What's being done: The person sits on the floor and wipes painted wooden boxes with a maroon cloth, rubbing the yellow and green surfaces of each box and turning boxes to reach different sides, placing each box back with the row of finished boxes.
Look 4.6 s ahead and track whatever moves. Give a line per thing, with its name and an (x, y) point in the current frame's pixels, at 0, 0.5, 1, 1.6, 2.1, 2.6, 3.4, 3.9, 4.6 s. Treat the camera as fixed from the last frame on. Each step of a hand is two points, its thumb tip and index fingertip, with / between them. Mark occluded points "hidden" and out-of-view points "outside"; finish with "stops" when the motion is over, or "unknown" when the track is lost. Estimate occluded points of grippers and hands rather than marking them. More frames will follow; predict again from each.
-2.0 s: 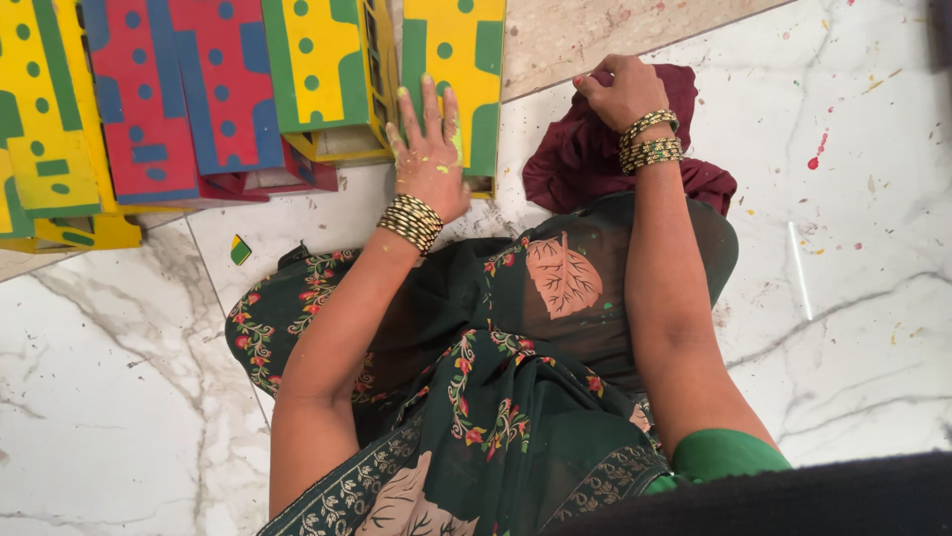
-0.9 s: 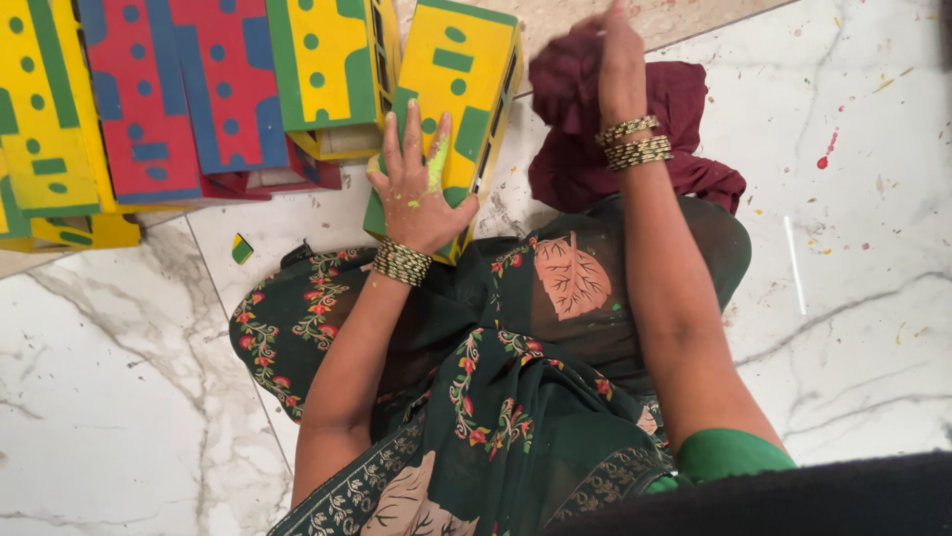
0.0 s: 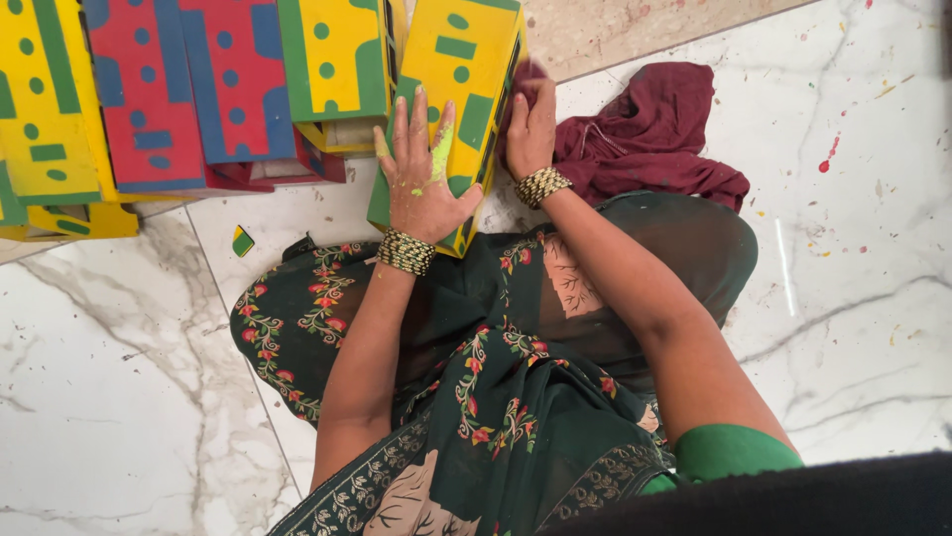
left hand: (477, 188)/(451, 100) (483, 179)/(453, 93) (486, 151)/(458, 86) (476, 143)/(457, 87) (469, 140)/(455, 84) (468, 140)/(456, 83) (472, 136)/(454, 82) stops
right hand: (518, 95)/(525, 87) (516, 91)/(522, 82) (521, 98)/(522, 101) (512, 106)/(514, 102) (498, 108)/(506, 100) (498, 89)/(506, 78) (506, 114)/(512, 89) (492, 170)/(502, 155) (504, 106)/(515, 94)

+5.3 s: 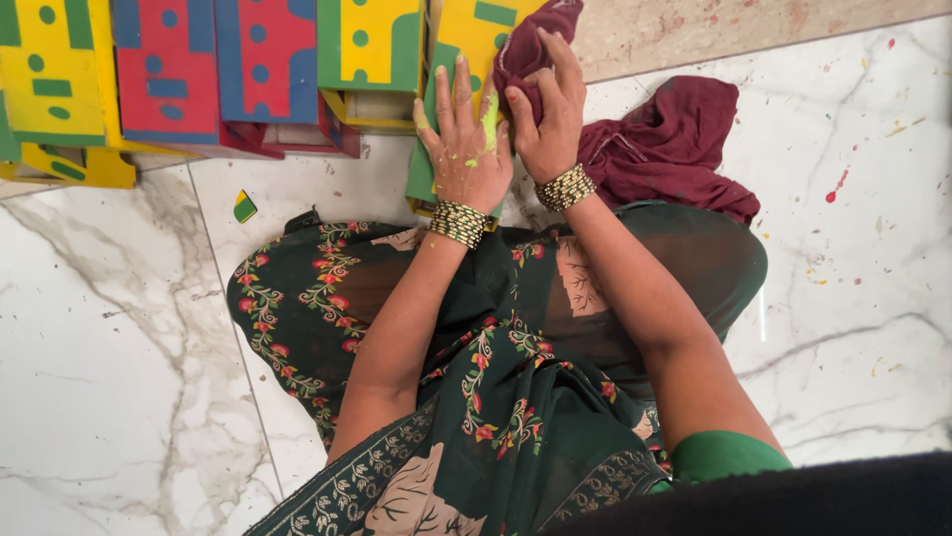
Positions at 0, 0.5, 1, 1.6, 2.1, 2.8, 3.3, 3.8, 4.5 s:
left hand: (500, 129)/(486, 80) (495, 123)/(476, 67) (517, 111)/(459, 53) (541, 118)/(464, 51) (541, 123)/(496, 53) (525, 107)/(489, 46) (521, 105)/(488, 48) (514, 108)/(488, 51) (515, 110)/(487, 52)
right hand: (506, 94)/(521, 89) (486, 117)/(500, 96) unknown

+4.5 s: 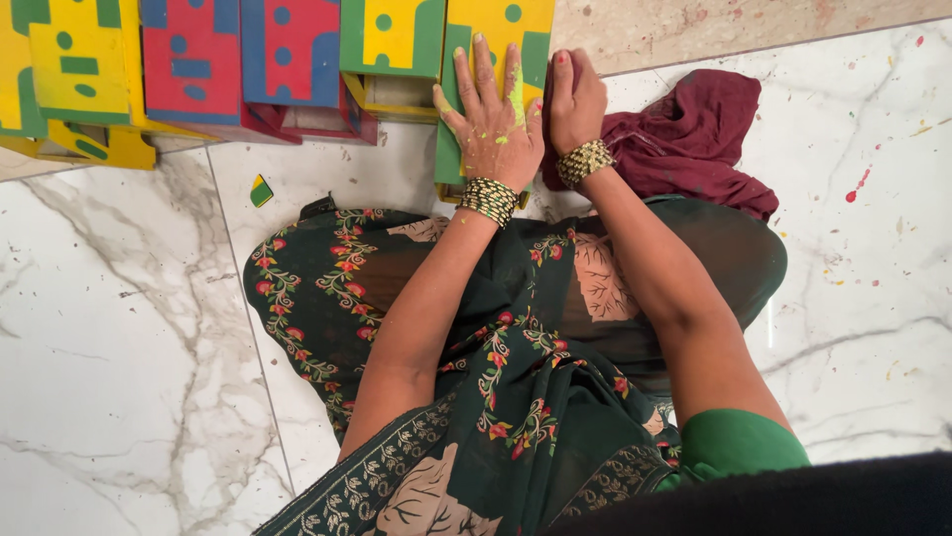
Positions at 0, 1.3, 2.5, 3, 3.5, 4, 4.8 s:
maroon cloth: (674, 146) (677, 145) (664, 136) (664, 134) (657, 132) (678, 136) (669, 141)
left hand: (534, 99)/(509, 39) (532, 104)/(508, 40) (451, 92)/(452, 58) (486, 96)/(442, 43) (500, 102)/(443, 46) (549, 117)/(507, 38) (530, 115)/(496, 43)
right hand: (563, 58)/(556, 68) (553, 72)/(552, 74) (476, 161)/(464, 129) (475, 17)/outside (459, 106)/(443, 52) outside (552, 65)/(553, 72)

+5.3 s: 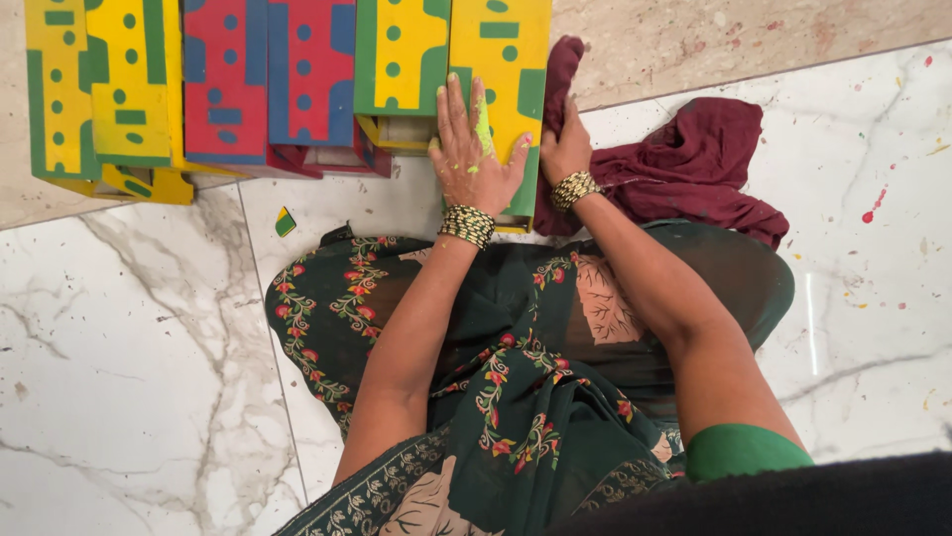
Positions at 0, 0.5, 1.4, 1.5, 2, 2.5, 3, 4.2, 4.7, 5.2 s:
left hand: (526, 137)/(474, 77) (525, 136)/(475, 76) (507, 136)/(472, 101) (508, 136)/(471, 98) (489, 124)/(481, 88) (494, 124)/(457, 92) (502, 122)/(447, 80) (532, 139)/(489, 78) (506, 143)/(488, 80) (514, 135)/(488, 79)
right hand: (549, 123)/(568, 86) (552, 121)/(553, 94) (522, 104)/(525, 85) (539, 107)/(536, 64) (500, 140)/(523, 135) (489, 154)/(487, 109) (470, 84)/(477, 11) (528, 3)/outside (535, 134)/(549, 115) (558, 135)/(566, 136)

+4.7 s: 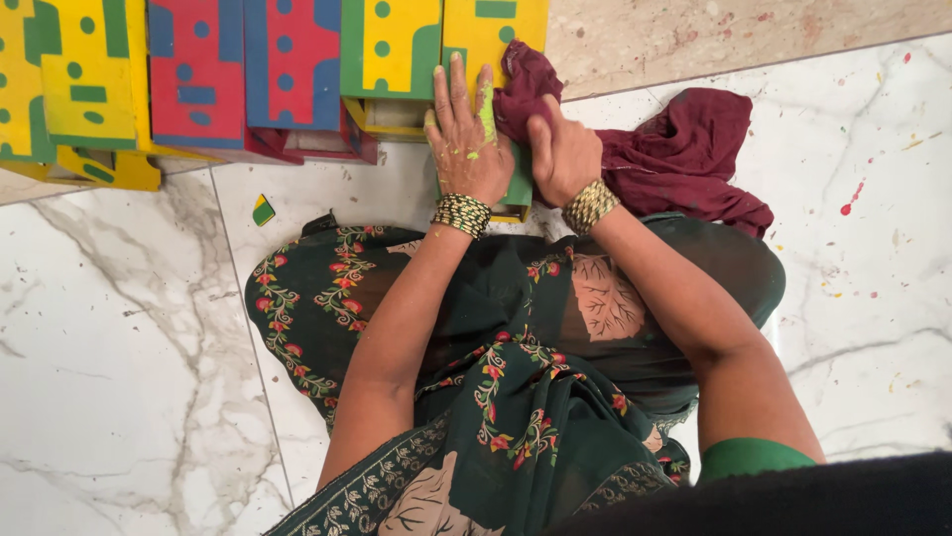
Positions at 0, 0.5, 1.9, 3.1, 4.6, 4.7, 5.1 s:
yellow and green wooden box: (492, 86) (490, 87) (476, 76) (509, 90) (521, 94) (525, 94) (529, 94)
maroon cloth: (666, 158) (667, 160) (666, 162) (688, 162) hidden (666, 145) (650, 150)
left hand: (498, 131)/(481, 65) (506, 122)/(480, 64) (496, 105)/(469, 40) (541, 174)/(499, 102) (462, 146)/(463, 116) (455, 151)/(463, 122) (451, 162)/(461, 139)
right hand: (528, 122)/(541, 103) (547, 124)/(554, 125) (529, 108)/(535, 89) (500, 121)/(508, 99) unknown

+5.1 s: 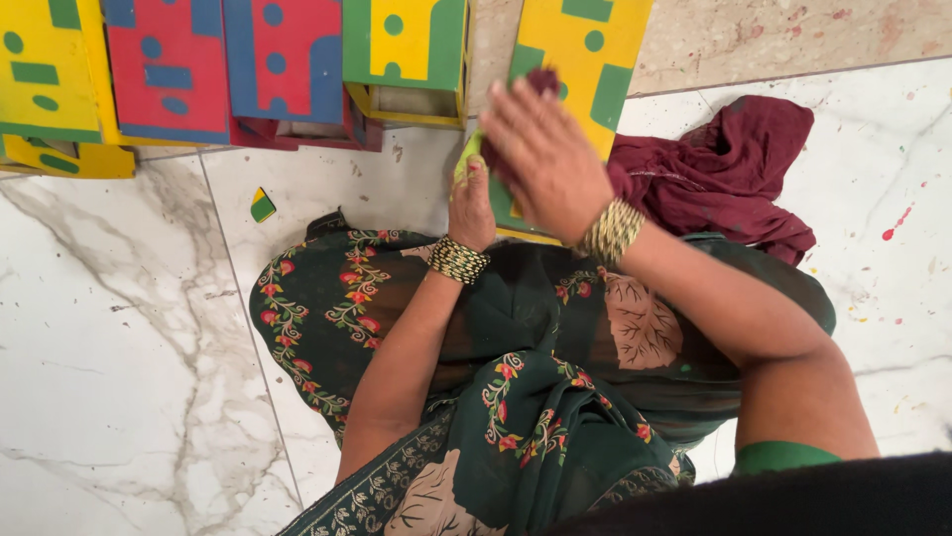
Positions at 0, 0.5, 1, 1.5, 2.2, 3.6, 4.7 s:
yellow and green wooden box: (570, 89) (571, 90) (570, 79) (555, 80) (532, 84) (527, 74) (525, 72)
maroon cloth: (711, 179) (721, 180) (731, 182) (742, 184) (717, 173) (706, 171) (709, 173)
left hand: (478, 163)/(486, 132) (507, 145)/(501, 108) (525, 93)/(495, 60) (547, 109)/(490, 56) (512, 97)/(468, 57) (506, 88)/(470, 54) (521, 92)/(463, 53)

